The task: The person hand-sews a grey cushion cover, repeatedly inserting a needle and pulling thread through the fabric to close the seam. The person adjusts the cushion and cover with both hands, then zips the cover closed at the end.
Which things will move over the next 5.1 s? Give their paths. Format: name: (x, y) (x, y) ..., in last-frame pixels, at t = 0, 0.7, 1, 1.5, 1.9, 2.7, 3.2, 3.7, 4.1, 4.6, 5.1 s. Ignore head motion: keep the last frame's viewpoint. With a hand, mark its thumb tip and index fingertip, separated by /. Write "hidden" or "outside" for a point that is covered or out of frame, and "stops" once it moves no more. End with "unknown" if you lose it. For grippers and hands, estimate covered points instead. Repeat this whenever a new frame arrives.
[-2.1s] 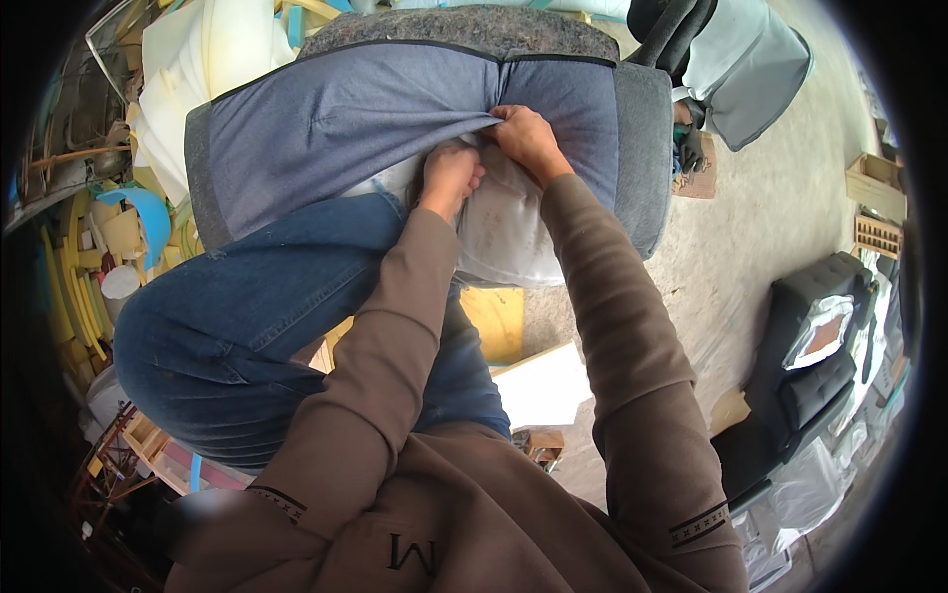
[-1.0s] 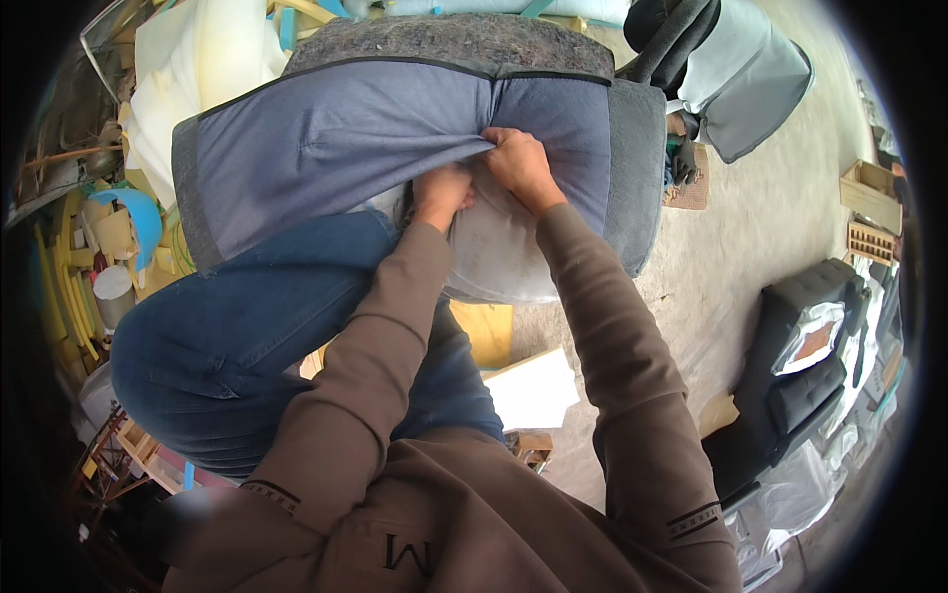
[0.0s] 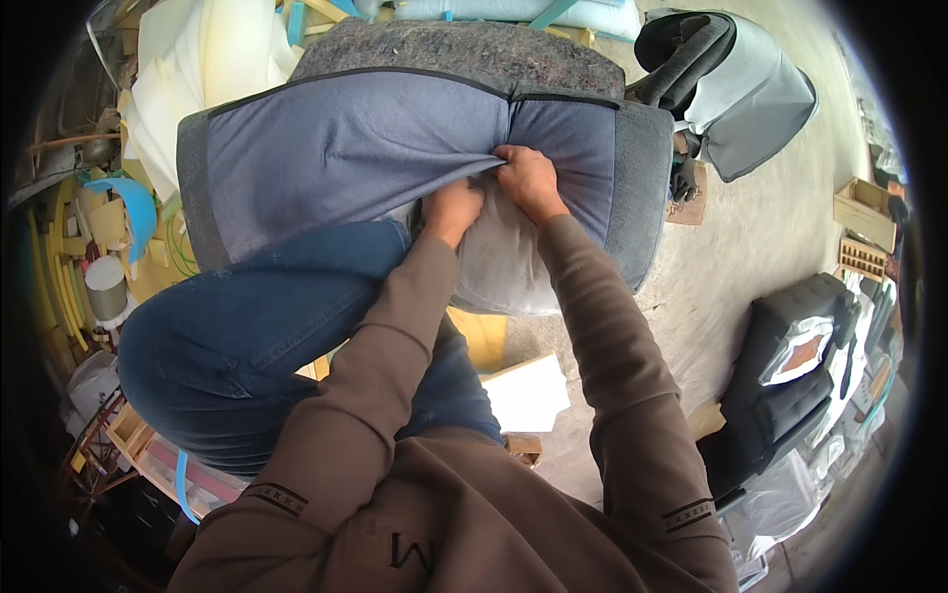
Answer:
left hand: (474, 188)/(476, 199) (485, 182)/(485, 180) (485, 180)/(492, 179) (484, 177)/(470, 196) (483, 177)/(473, 195) (474, 182)/(473, 172) (462, 172)/(462, 161) (465, 170)/(467, 159) (468, 176)/(469, 173) (464, 174)/(467, 179) (480, 174)/(478, 182)
right hand: (492, 167)/(492, 157) (494, 179)/(504, 179) (502, 171)/(507, 171) (497, 171)/(497, 172) (508, 177)/(506, 174) (485, 171)/(487, 165) (487, 171)/(488, 163) (488, 173)/(489, 160) (485, 170)/(487, 160) (490, 186)/(496, 170) (475, 202)/(482, 202)

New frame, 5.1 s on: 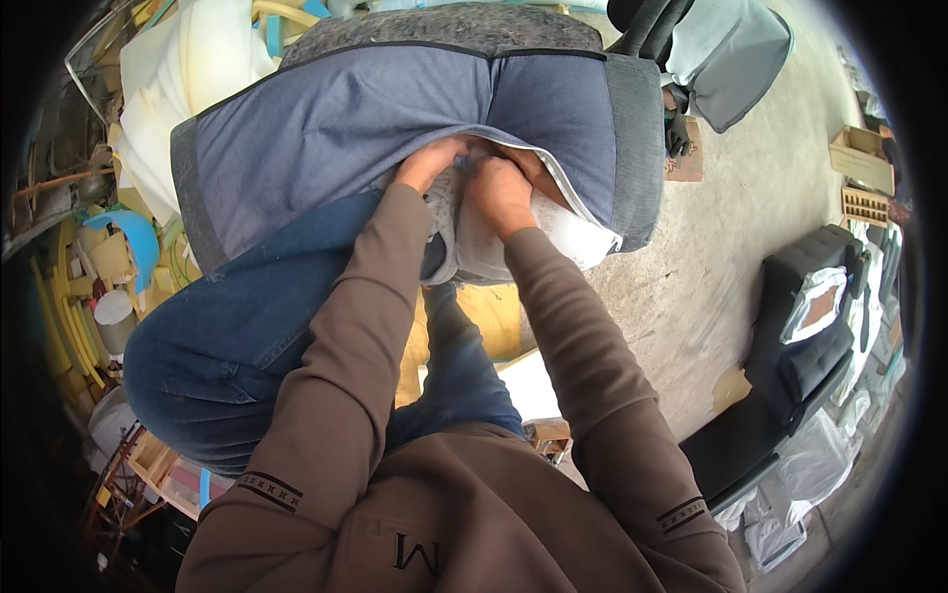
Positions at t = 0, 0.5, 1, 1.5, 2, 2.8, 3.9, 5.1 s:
grey-blue covered cushion: (421, 154) (420, 154) (419, 154) (420, 155) (420, 154) (421, 153) (384, 176) (388, 164)
thin blue fabric strip: (465, 157) (465, 154) (472, 164) (470, 175) (466, 187) (464, 180) (469, 206) (469, 206)
thin blue fabric strip: hidden hidden hidden hidden hidden (364, 229) (364, 229) (327, 208)
left hand: (471, 146)/(470, 154) (467, 145)/(465, 154) (469, 147)/(467, 152) (464, 152)/(459, 148) (465, 143)/(457, 136) (453, 214)/(409, 186) (283, 194)/(282, 176) (296, 115)/(301, 98)
right hand: (470, 175)/(477, 175) (470, 168)/(481, 179) (482, 185)/(482, 189) (473, 202)/(480, 210) (457, 228)/(465, 225) (476, 166)/(476, 158) (436, 245)/(415, 219) (331, 215)/(324, 218)

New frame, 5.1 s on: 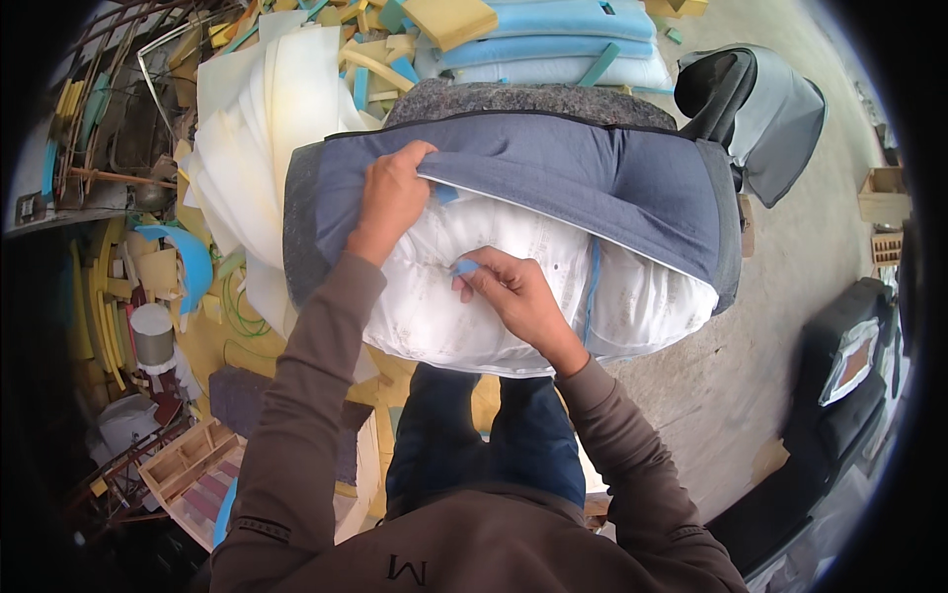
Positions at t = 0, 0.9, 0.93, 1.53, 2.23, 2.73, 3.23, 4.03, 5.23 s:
grey-blue covered cushion: (512, 234) (505, 228) (504, 227) (503, 226) (504, 229) (496, 227) (499, 228) (497, 226) (483, 226)
thin blue fabric strip: (465, 268) (423, 214) (422, 212) (451, 214) (457, 199) (456, 204) (451, 196) (439, 199) (444, 203)
left hand: (426, 171)/(432, 155) (446, 177)/(440, 185) (446, 176)/(440, 185) (448, 176)/(441, 187) (449, 181)/(436, 186) (451, 184)/(441, 184) (448, 181)/(437, 184) (449, 180)/(437, 183) (451, 183)/(443, 177)
right hand: (469, 275)/(458, 278) (432, 230)/(435, 221) (432, 228)/(436, 219) (454, 228)/(451, 233) (474, 215)/(472, 206) (474, 219)/(473, 208) (471, 218)/(465, 199) (465, 221)/(459, 204) (459, 216)/(460, 205)

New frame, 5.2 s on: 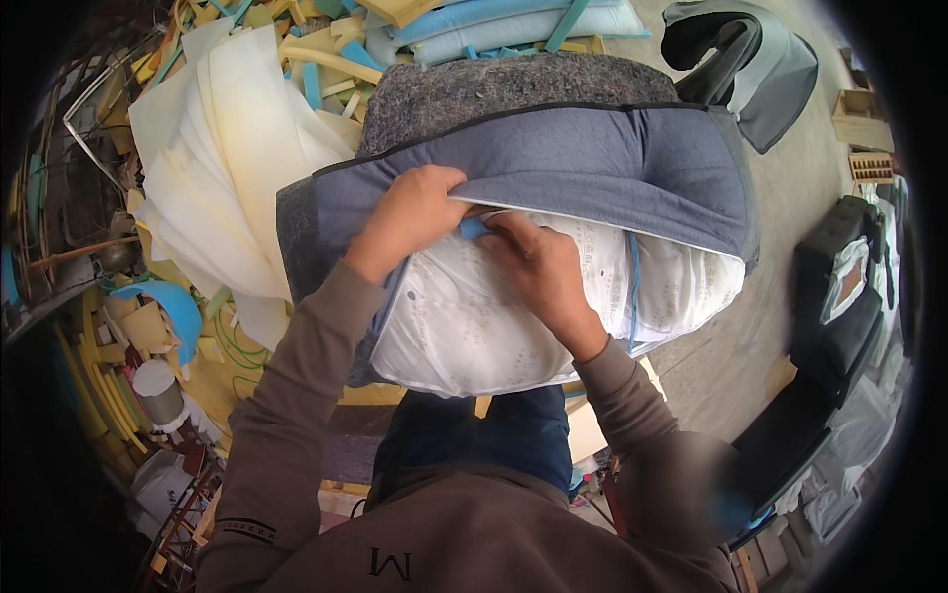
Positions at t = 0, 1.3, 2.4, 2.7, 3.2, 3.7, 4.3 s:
grey-blue covered cushion: (517, 240) (541, 238) (529, 240) stops
thin blue fabric strip: (476, 228) (505, 287) (493, 280) (486, 276) (489, 277) (490, 275) (529, 289)
left hand: (473, 198)/(457, 189) (489, 282)/(486, 278) (481, 282)/(481, 270) (477, 281)/(475, 268) (472, 275)/(482, 263) (441, 256)/(461, 220) (434, 197)/(437, 181)
right hand: (495, 240)/(493, 227) (508, 286)/(500, 292) (500, 294)/(498, 281) (500, 293)/(495, 277) (498, 283)/(489, 283) (511, 284)/(505, 283) (528, 238)/(528, 230)

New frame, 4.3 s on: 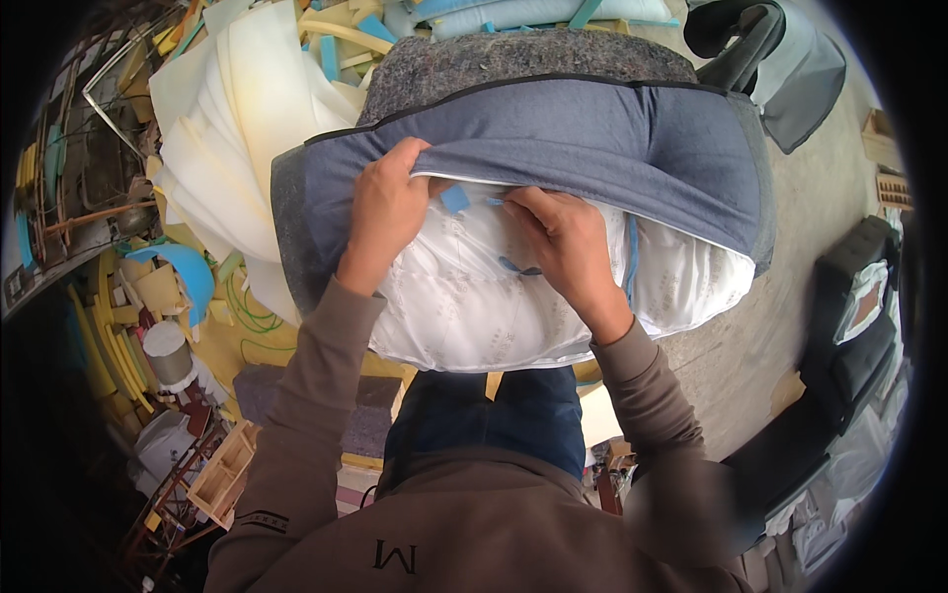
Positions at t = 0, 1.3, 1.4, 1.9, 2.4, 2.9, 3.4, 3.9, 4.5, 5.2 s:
grey-blue covered cushion: (521, 216) (533, 209) (530, 211) (515, 216) (510, 219) (503, 218) (500, 219) (499, 220) (490, 222) (494, 229)
thin blue fabric strip: (511, 264) (508, 263) (509, 263) (507, 263) (476, 214) (473, 206) (463, 207) (487, 212) (451, 220) (463, 253)
left hand: (422, 165)/(427, 150) (447, 185)/(443, 181) (447, 186)/(441, 183) (453, 184)/(443, 185) (457, 184)/(441, 183) (459, 184)/(447, 182) (460, 182)/(448, 181) (466, 183)/(453, 185) (467, 181)/(451, 181) (463, 279)/(456, 252)
right hand: (513, 211)/(514, 202) (486, 201)/(492, 199) (484, 201)/(490, 200) (478, 207)/(482, 201) (476, 226)/(474, 199) (497, 218)/(486, 203) (479, 211)/(475, 199) (472, 247)/(462, 217) (443, 258)/(437, 248) (472, 262)/(472, 255)

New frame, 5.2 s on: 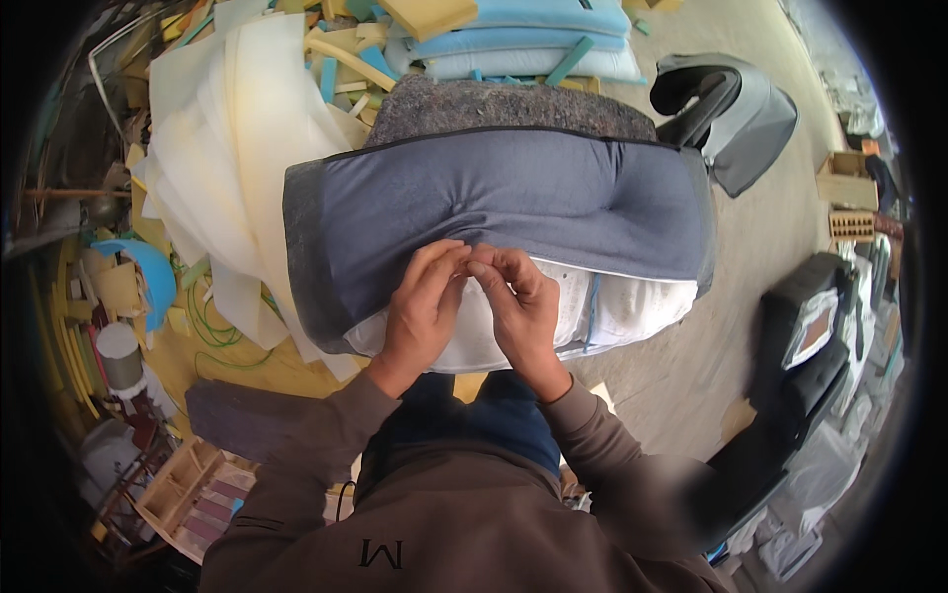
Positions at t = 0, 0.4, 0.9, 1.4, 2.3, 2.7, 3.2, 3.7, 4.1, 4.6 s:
grey-blue covered cushion: (496, 242) (517, 258) (503, 259) (497, 250) (496, 238) (497, 226) (492, 231) (490, 223) (484, 223) (483, 234)
thin blue fabric strip: (470, 259) (478, 266) (459, 232) hidden hidden hidden hidden hidden hidden hidden
left hand: (465, 282)/(463, 258) (470, 263)/(471, 247) (459, 249)/(465, 266) (454, 254)/(462, 254) (471, 234)/(474, 228) (467, 217)/(471, 213) (474, 214)/(472, 195) (468, 200)/(481, 196) (457, 201)/(475, 201) (466, 198)/(476, 193)
right hand: (479, 266)/(478, 260) (478, 269)/(478, 272) (490, 343)/(479, 300) (476, 301)/(473, 255) (655, 401)/(648, 420) (657, 413)/(634, 441) (597, 334)/(576, 360) (595, 307)/(595, 298) (534, 357)/(542, 385) (524, 353)/(535, 385)

